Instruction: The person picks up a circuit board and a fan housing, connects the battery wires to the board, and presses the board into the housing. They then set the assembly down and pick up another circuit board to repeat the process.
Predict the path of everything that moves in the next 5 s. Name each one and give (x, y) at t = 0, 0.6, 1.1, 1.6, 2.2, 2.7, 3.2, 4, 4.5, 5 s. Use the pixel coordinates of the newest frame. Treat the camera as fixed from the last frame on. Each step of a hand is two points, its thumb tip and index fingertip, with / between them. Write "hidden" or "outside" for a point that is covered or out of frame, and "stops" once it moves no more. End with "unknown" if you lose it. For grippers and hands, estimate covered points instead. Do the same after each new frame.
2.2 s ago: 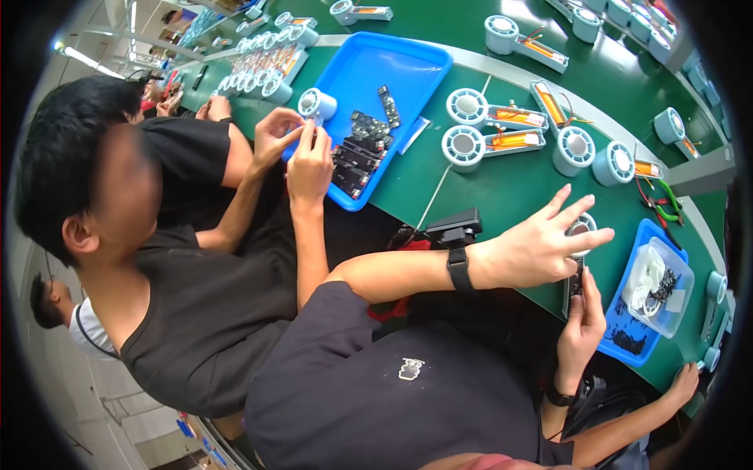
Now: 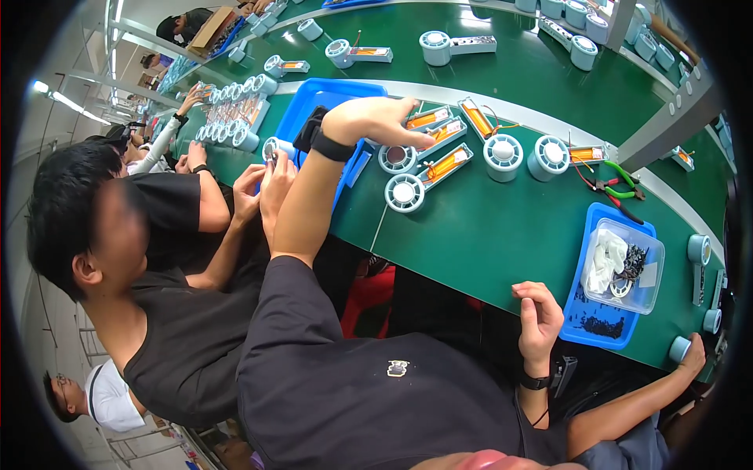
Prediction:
light blue fan housing with orange battery: (562, 157) (562, 157) (562, 157) (562, 157) (562, 157) (562, 157) (562, 157) (562, 157) (570, 185) (514, 265)
light blue fan housing with orange battery: (354, 53) (354, 53) (397, 53) (452, 101) (466, 136) (461, 132) stops
light blue fan housing with orange battery: (285, 66) (285, 66) (285, 66) (285, 66) (285, 66) (331, 61) (365, 48) (536, 127) (523, 139) (523, 139)
light blue fan housing with orange battery: (421, 182) (433, 153) stops
light blue fan housing with orange battery: (418, 147) (404, 140) (407, 130) stops
light blue fan housing with orange battery: (412, 123) (394, 124) (379, 125) stops
left hand: (423, 149)/(414, 108) (439, 123)/(418, 84) (404, 56)/(405, 32) (442, 109)/(455, 112) (451, 145)/(472, 152) (367, 71)/(357, 60) (362, 37)/(362, 39) (533, 144)/(549, 128) (547, 224)/(563, 193) (511, 262)/(522, 261)
right hand: (524, 298)/(519, 294) (524, 299)/(519, 295) (524, 301)/(518, 296) (525, 300)/(520, 295) (525, 299)/(520, 295) (530, 297)/(524, 293) (526, 300)/(520, 296) (518, 302)/(514, 296) (517, 303)/(514, 297) (526, 316)/(532, 305)

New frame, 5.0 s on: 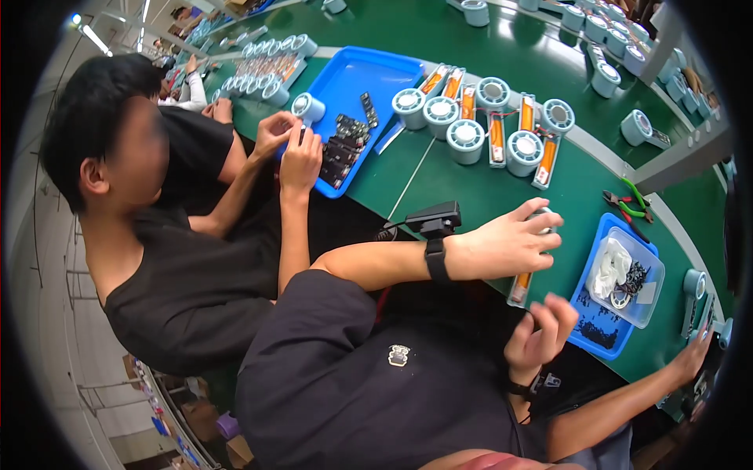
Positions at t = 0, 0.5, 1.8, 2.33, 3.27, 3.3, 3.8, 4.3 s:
left hand: (524, 257)/(536, 258) (386, 96)/(364, 91) (508, 268)/(522, 242) (511, 266)/(520, 251) (510, 263)/(518, 259) stops
right hand: (532, 312)/(540, 301) (522, 289)/(553, 259) (521, 266)/(524, 255) (529, 262)/(529, 253) (526, 266)/(526, 259) (526, 267)/(526, 259) (524, 266)/(531, 266) (522, 263)/(536, 259)

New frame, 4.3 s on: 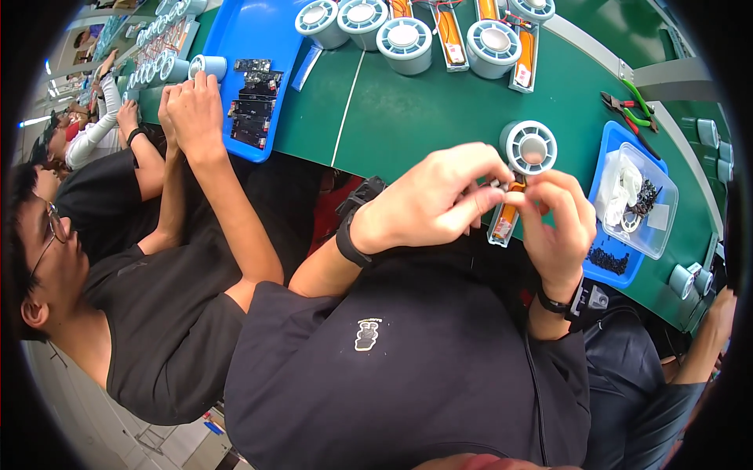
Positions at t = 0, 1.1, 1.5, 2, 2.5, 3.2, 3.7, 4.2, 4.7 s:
left hand: (494, 192)/(503, 184) (496, 195)/(519, 170) (499, 195)/(522, 168) (494, 196)/(519, 173) (494, 199)/(516, 176) (478, 186)/(495, 167) (492, 200)/(509, 179) (492, 202)/(509, 173) (494, 195)/(507, 177)
right hand: (511, 189)/(530, 185) (521, 181)/(519, 168) (521, 187)/(520, 173) (519, 189)/(517, 175) (519, 192)/(517, 175) (536, 209)/(549, 188) (511, 191)/(515, 178) stops

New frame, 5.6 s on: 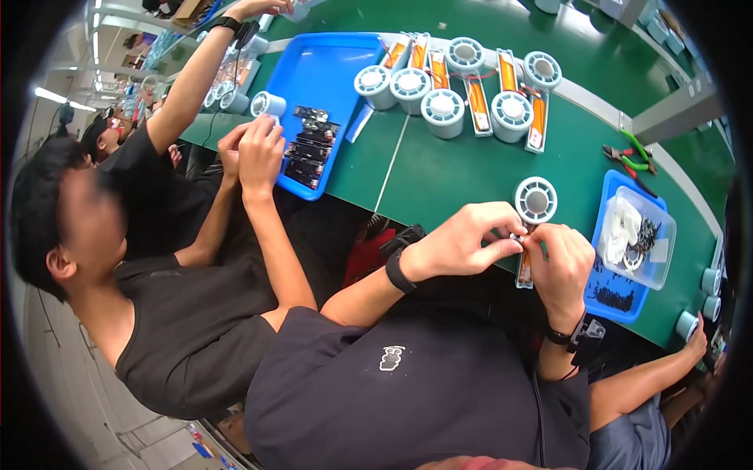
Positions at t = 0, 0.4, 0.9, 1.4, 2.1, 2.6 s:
light blue fan housing with orange battery: (533, 220) (533, 220) (533, 220) (532, 235) (527, 219) (524, 222)
small black circuit board: (513, 237) (518, 237) (536, 250) (540, 249) (539, 217) (533, 231)
left hand: (514, 248)/(520, 236) (518, 248)/(520, 239) (536, 255)/(539, 241) (522, 230)/(541, 228) (530, 218)/(533, 213) (510, 218)/(514, 213)
right hand: (531, 237)/(536, 238) (532, 236)/(537, 241) (517, 265)/(535, 261) (513, 272)/(528, 262) (538, 226)/(547, 219) (526, 237)/(534, 218)

